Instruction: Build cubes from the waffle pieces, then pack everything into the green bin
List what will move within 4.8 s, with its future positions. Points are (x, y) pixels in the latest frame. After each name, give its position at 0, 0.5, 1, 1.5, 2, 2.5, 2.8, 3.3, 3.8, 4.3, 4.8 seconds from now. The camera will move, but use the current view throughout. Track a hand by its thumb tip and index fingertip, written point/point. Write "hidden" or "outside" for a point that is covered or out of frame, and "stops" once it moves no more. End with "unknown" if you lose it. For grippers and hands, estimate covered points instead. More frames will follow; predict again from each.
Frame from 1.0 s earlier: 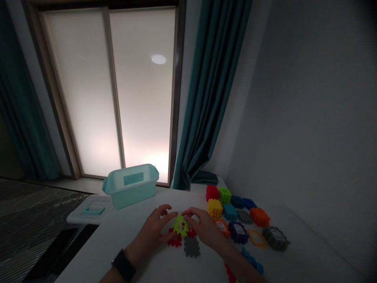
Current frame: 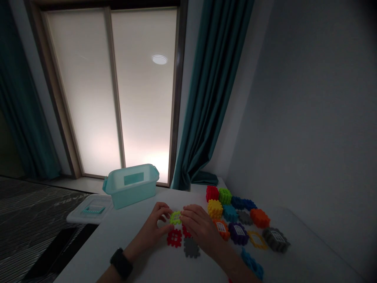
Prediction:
lime green waffle piece: (176, 218) (178, 223) (177, 219) (178, 216) (191, 206) (219, 195) (225, 188) stops
left hand: (173, 225)/(174, 217) (173, 219)/(169, 230) (173, 223)/(173, 225) (171, 228)/(174, 212) (185, 218)/(187, 203) (205, 207)/(206, 196) (204, 208)/(207, 199) (204, 211)/(208, 203) (205, 211)/(208, 202) (204, 211)/(209, 202) (201, 210)/(204, 206)
right hand: (184, 224)/(178, 222) (183, 216)/(181, 219) (187, 218)/(182, 222) (186, 225)/(182, 220) (198, 215)/(193, 207) (224, 202)/(220, 196) (229, 194)/(227, 191) (230, 195)/(227, 190) (230, 195)/(227, 189) (231, 197)/(227, 190) (226, 195)/(222, 190)

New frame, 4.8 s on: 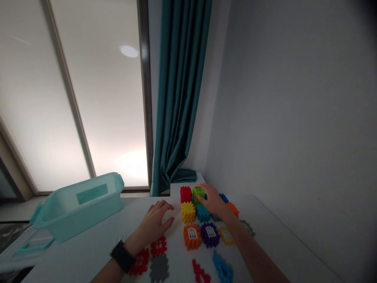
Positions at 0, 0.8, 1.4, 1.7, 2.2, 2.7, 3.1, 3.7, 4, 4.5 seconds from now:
red waffle window piece: (158, 246) (158, 246) (158, 246) (159, 245) (153, 232) (145, 229) (146, 240) (139, 232) (141, 240) (144, 235)
left hand: (171, 219)/(174, 213) (140, 271)/(145, 255) (136, 273)/(141, 252) (137, 273)/(142, 252) (139, 244)/(142, 243) (136, 233)/(137, 240) (136, 238)/(137, 244) (130, 227)/(131, 236) (133, 231)/(135, 241) (139, 248)/(140, 228)
right hand: (198, 195)/(194, 189) (162, 238)/(155, 232) (165, 249)/(157, 248) (166, 249)/(157, 246) (163, 242)/(153, 230) (155, 244)/(144, 225) (156, 248)/(145, 232) (152, 237)/(148, 235) (151, 245)/(140, 238) (154, 244)/(145, 234)

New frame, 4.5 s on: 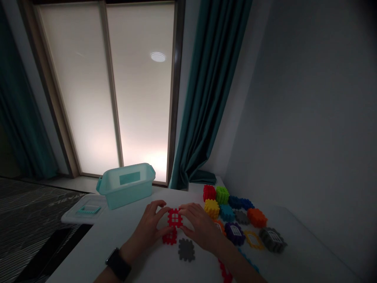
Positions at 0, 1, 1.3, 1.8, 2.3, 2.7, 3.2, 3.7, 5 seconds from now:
red waffle window piece: (175, 218) (177, 219) (177, 220) (177, 220) (175, 217) (177, 216) (180, 215) (196, 199) (210, 187)
left hand: (171, 227)/(172, 211) (172, 218)/(170, 226) (173, 218)/(169, 229) (174, 222)/(173, 227) (171, 228)/(171, 214) (166, 225)/(172, 212) (169, 222)/(175, 210) (189, 204)/(192, 197) (206, 190)/(206, 187)
right hand: (184, 226)/(178, 216) (183, 215)/(181, 217) (181, 215)/(181, 219) (185, 219)/(181, 223) (184, 224)/(180, 221) (186, 223)/(182, 223) (190, 221)/(184, 216) (217, 194)/(213, 192) (230, 191)/(225, 188)

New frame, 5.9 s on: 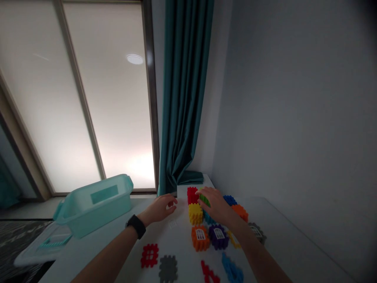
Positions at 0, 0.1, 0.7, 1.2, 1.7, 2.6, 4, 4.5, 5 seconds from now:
gray waffle piece: (168, 268) (168, 268) (169, 268) (165, 254) (160, 247) stops
left hand: (175, 208)/(177, 207) (170, 213)/(172, 212) outside/(164, 258) (157, 274)/(157, 253) (151, 261)/(153, 244) (150, 259)/(153, 239) (144, 247)/(151, 244) (149, 262)/(152, 240) (150, 264)/(153, 240)
right hand: (200, 200)/(195, 197) (195, 204)/(191, 201) (176, 234)/(170, 228) (175, 237)/(169, 231) (167, 262)/(160, 239) (167, 260)/(161, 238) (169, 261)/(160, 239) (166, 263)/(161, 240) (167, 264)/(161, 240)

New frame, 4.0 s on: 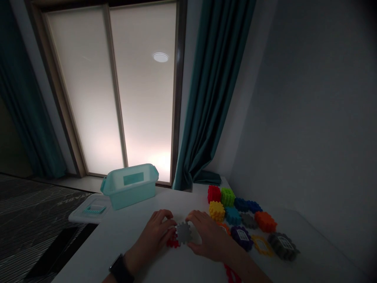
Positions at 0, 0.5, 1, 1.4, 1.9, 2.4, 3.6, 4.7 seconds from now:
gray waffle piece: (184, 233) (183, 233) (183, 233) (183, 233) (184, 232) (183, 231) (181, 222) (231, 236)
left hand: (170, 229)/(176, 228) (174, 243)/(178, 225) (174, 245)/(179, 225) (177, 245)/(179, 225) (176, 244)/(179, 223) (174, 243)/(178, 224) (176, 217)/(173, 228) (227, 249)/(227, 228)
right hand: (192, 246)/(185, 226) (190, 248)/(186, 227) (191, 249)/(186, 227) (191, 246)/(185, 226) (192, 247)/(186, 227) (192, 246)/(185, 226) (188, 238)/(184, 225) (249, 254)/(238, 238)

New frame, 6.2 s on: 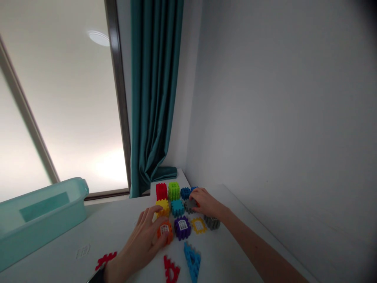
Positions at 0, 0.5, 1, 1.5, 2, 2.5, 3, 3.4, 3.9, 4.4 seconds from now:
red waffle window piece: (107, 260) (107, 260) (107, 260) (107, 260) (106, 266) (102, 271) stops
small white window insert: hidden hidden hidden hidden hidden hidden (137, 222) (134, 229) (102, 247) (96, 251)
left hand: (164, 232)/(170, 223) (160, 232)/(167, 222) (148, 229)/(156, 222) (103, 252)/(112, 245) (79, 262)/(90, 251) (83, 265)/(97, 252) (84, 266)/(99, 251) (83, 269)/(97, 253) (91, 258)/(93, 260) (93, 265)/(93, 259)
right hand: (194, 210)/(190, 203) (196, 210)/(189, 203) (186, 211)/(182, 206) (145, 231)/(139, 230) (112, 280)/(108, 270) (121, 266)/(110, 263) (141, 223)/(137, 226) (135, 234)/(132, 228) (105, 249)/(104, 245) (97, 247)/(100, 244)

